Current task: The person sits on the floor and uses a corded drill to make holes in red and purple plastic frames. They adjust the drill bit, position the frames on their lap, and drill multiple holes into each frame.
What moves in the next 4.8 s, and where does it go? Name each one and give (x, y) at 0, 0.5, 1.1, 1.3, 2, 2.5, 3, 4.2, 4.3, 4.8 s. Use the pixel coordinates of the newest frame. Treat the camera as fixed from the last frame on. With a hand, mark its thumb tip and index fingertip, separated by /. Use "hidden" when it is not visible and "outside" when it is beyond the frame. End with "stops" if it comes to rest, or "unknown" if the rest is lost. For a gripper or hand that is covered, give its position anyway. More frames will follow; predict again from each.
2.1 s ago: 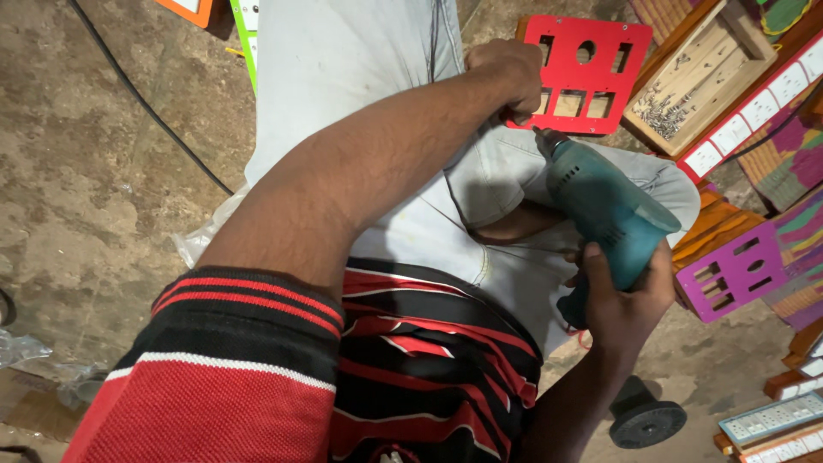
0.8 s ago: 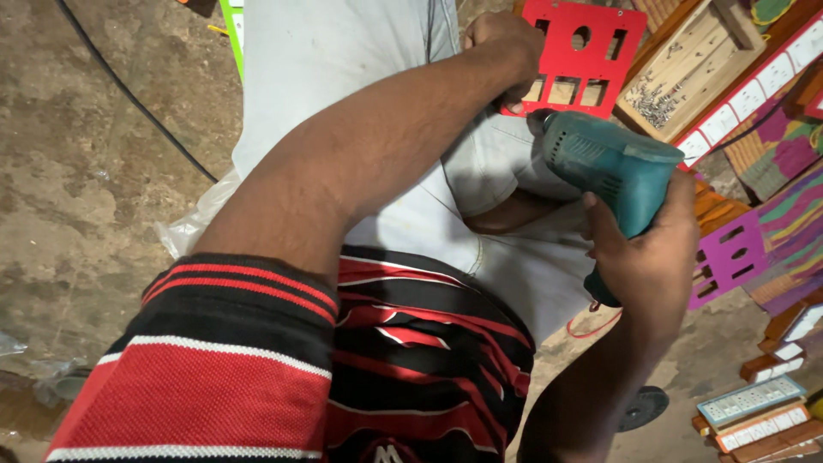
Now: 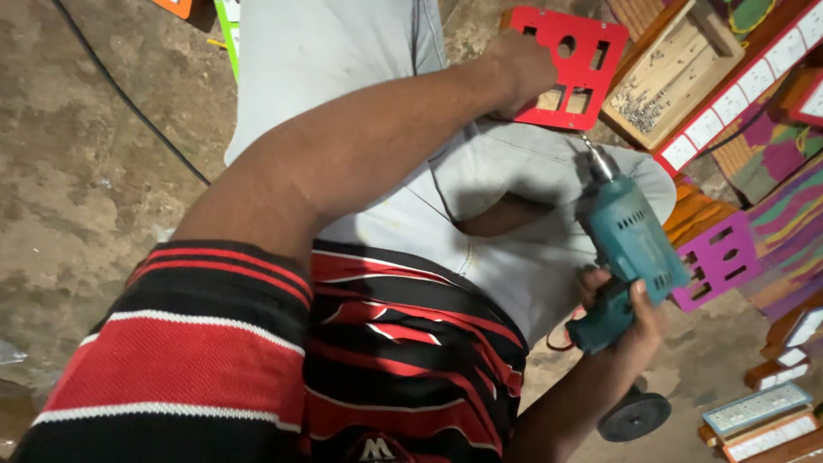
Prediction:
teal corded drill: (630, 244) (596, 257) (631, 268) (636, 276) (621, 292) (616, 295) (614, 293) (619, 256) (620, 255) (614, 250)
red switchboard frame with cutouts: (561, 68) (540, 65) (529, 43) (529, 24) (581, 60) (549, 31) (548, 73) (560, 89) stops
left hand: (509, 107)/(518, 94) (494, 116)/(494, 110) (488, 84)/(491, 72) (480, 72)/(475, 49) (538, 111)/(636, 26) (596, 46)/outside (550, 123)/(638, 23) (535, 126)/(593, 37) (534, 124)/(593, 36) (530, 130)/(592, 37)
right hand: (640, 279)/(624, 256) (584, 285)/(565, 266) (626, 308)/(613, 284) (630, 313)/(620, 290) (609, 328)/(601, 301) (609, 331)/(602, 303) (600, 329)/(599, 299) (597, 281)/(636, 262) (597, 281)/(635, 262) (588, 271)/(633, 260)

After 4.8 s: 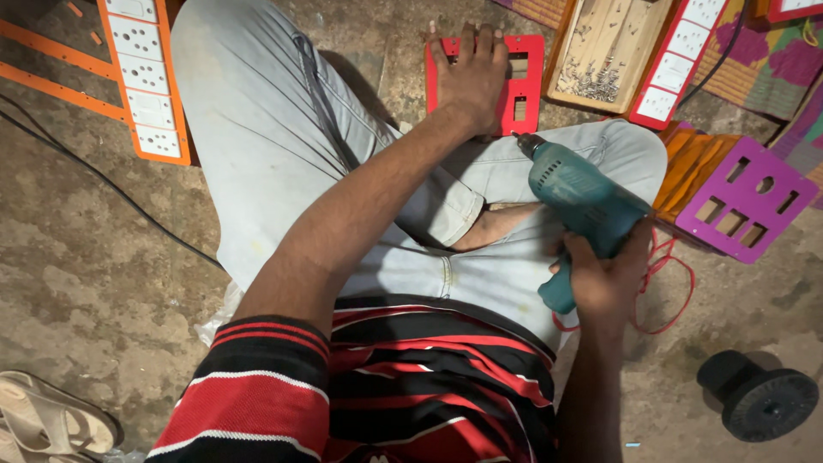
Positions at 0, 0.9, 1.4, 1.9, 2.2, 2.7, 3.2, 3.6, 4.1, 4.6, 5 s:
teal corded drill: (588, 206) (581, 205) (578, 206) (577, 181) (613, 158) (647, 128) (636, 136) (649, 127) (665, 122) (673, 121) (671, 124)
red switchboard frame with cutouts: (485, 86) (485, 84) (483, 86) (458, 107) stops
left hand: (482, 130)/(496, 33) (484, 117)/(495, 29) (489, 122)/(496, 33) (581, 98)/(597, 98) (660, 84)/(666, 107) (703, 40)/outside (694, 48)/(719, 48) (701, 47)/(746, 12) (718, 32)/(724, 21) (723, 28)/(709, 28) (709, 50)/(753, 20)
right hand: (572, 234)/(611, 208) (562, 227)/(600, 213) (568, 232)/(597, 206) (571, 212)/(601, 166) (571, 188)/(593, 137) (582, 169)/(600, 119) (588, 168)/(607, 123) (592, 167)/(611, 114) (606, 161)/(633, 109) (615, 159)/(642, 108) (612, 166)/(638, 119)

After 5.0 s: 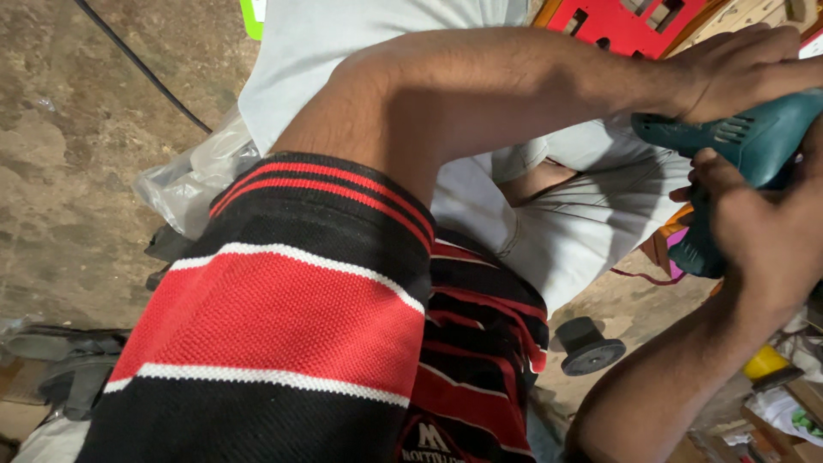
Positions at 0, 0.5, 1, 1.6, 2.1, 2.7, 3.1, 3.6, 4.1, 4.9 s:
teal corded drill: (742, 141) (735, 142) (735, 146) (727, 161) (652, 267) (633, 267) (633, 263) (658, 244) (649, 215) (653, 257)
red switchboard frame with cutouts: (619, 21) (619, 21) (619, 21) (619, 21) (659, 24) (638, 39) (744, 55) (671, 36) (705, 24) (748, 47)
left hand: (778, 89)/outside (771, 89)/(803, 80) (769, 98)/(798, 85) (796, 62)/(752, 70) (587, 97)/(596, 99) (580, 101)/(597, 82) (704, 101)/(733, 45) (645, 43)/outside (672, 31)/outside (656, 116)/(680, 21)
right hand: (710, 158)/(762, 120) (703, 155)/(754, 122) (704, 157)/(747, 130) (707, 197)/(746, 172) (643, 308)/(624, 279) (626, 304)/(609, 276) (625, 298)/(616, 268) (670, 277)/(651, 252) (659, 261)/(647, 237) (642, 292)/(628, 261)

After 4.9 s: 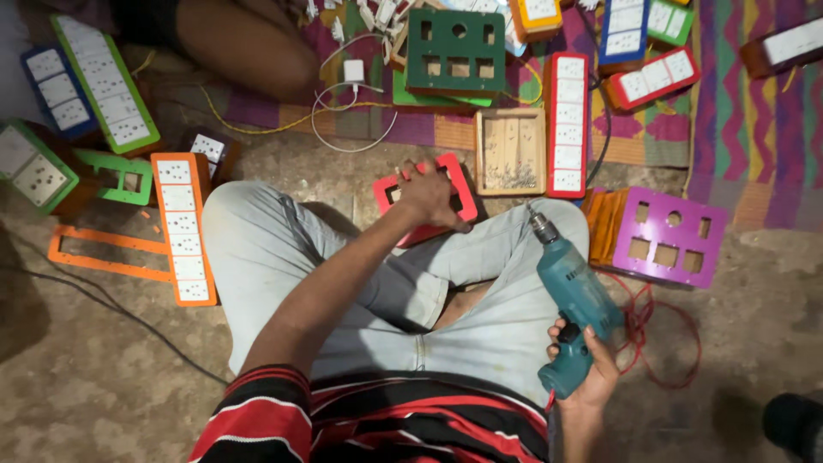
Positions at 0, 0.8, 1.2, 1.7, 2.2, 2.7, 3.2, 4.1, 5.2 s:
teal corded drill: (577, 296) (573, 294) (514, 274) (492, 250) (490, 246) (476, 236) (473, 233) (556, 273) (480, 254)
red switchboard frame with cutouts: (424, 199) (418, 200) (404, 196) (401, 198) (403, 199) (404, 201) (400, 200) (408, 201) (404, 206)
left hand: (462, 232)/(439, 186) (414, 227)/(434, 219) (421, 237)/(383, 188) (429, 239)/(381, 192) (430, 240)/(382, 192) (429, 240)/(383, 192) (426, 241)/(383, 193) (433, 240)/(436, 223) (429, 246)/(390, 195)
right hand: (590, 329)/(569, 311) (582, 323)/(572, 302) (517, 298)/(523, 277) (499, 273)/(505, 250) (496, 270)/(501, 250) (479, 255)/(483, 228) (477, 252)/(482, 224) (577, 304)/(563, 288) (482, 277)/(495, 242)

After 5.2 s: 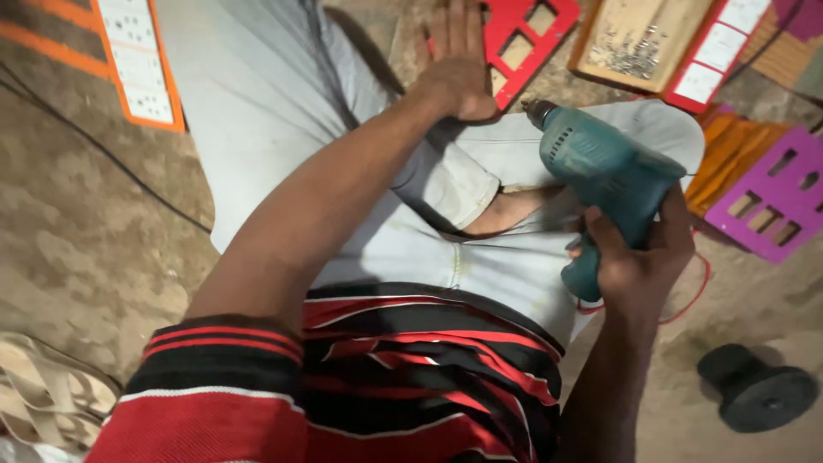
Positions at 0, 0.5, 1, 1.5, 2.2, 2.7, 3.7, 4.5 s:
teal corded drill: (608, 174) (573, 147) (575, 142) (573, 135) (582, 113) (581, 110) (648, 174) (656, 200)
left hand: (499, 109)/(472, 1) (487, 108)/(479, 5) (490, 111)/(479, 9) (487, 109)/(481, 14) (488, 108)/(496, 23) (485, 108)/(495, 26) (487, 106)/(493, 2) (512, 89)/(505, 47)
right hand: (596, 210)/(640, 164) (573, 191)/(663, 112) (574, 188)/(663, 110) (572, 181)/(665, 88) (603, 166)/(657, 64) (600, 164)/(657, 61) (661, 215)/(662, 184) (665, 248)/(637, 223)

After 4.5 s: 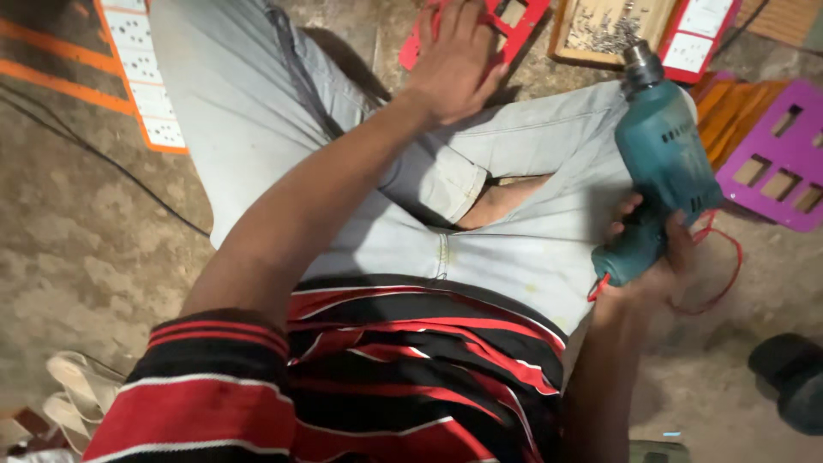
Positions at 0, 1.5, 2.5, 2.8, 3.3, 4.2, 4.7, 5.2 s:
teal corded drill: (666, 165) (666, 166) (661, 166) (674, 167) (662, 170) (683, 169) (655, 121) (645, 113)
left hand: (495, 77)/(482, 39) (484, 89)/(491, 71) (478, 83)/(476, 61) (476, 93)/(481, 75) (469, 85)/(471, 64) (492, 41)/outside (496, 73)/outside (493, 70)/outside
right hand: (683, 213)/(651, 192) (683, 215)/(647, 190) (669, 210)/(655, 182) (675, 215)/(660, 189) (659, 211)/(645, 187) (675, 206)/(683, 179) (641, 140)/(674, 106) (632, 135)/(666, 99)

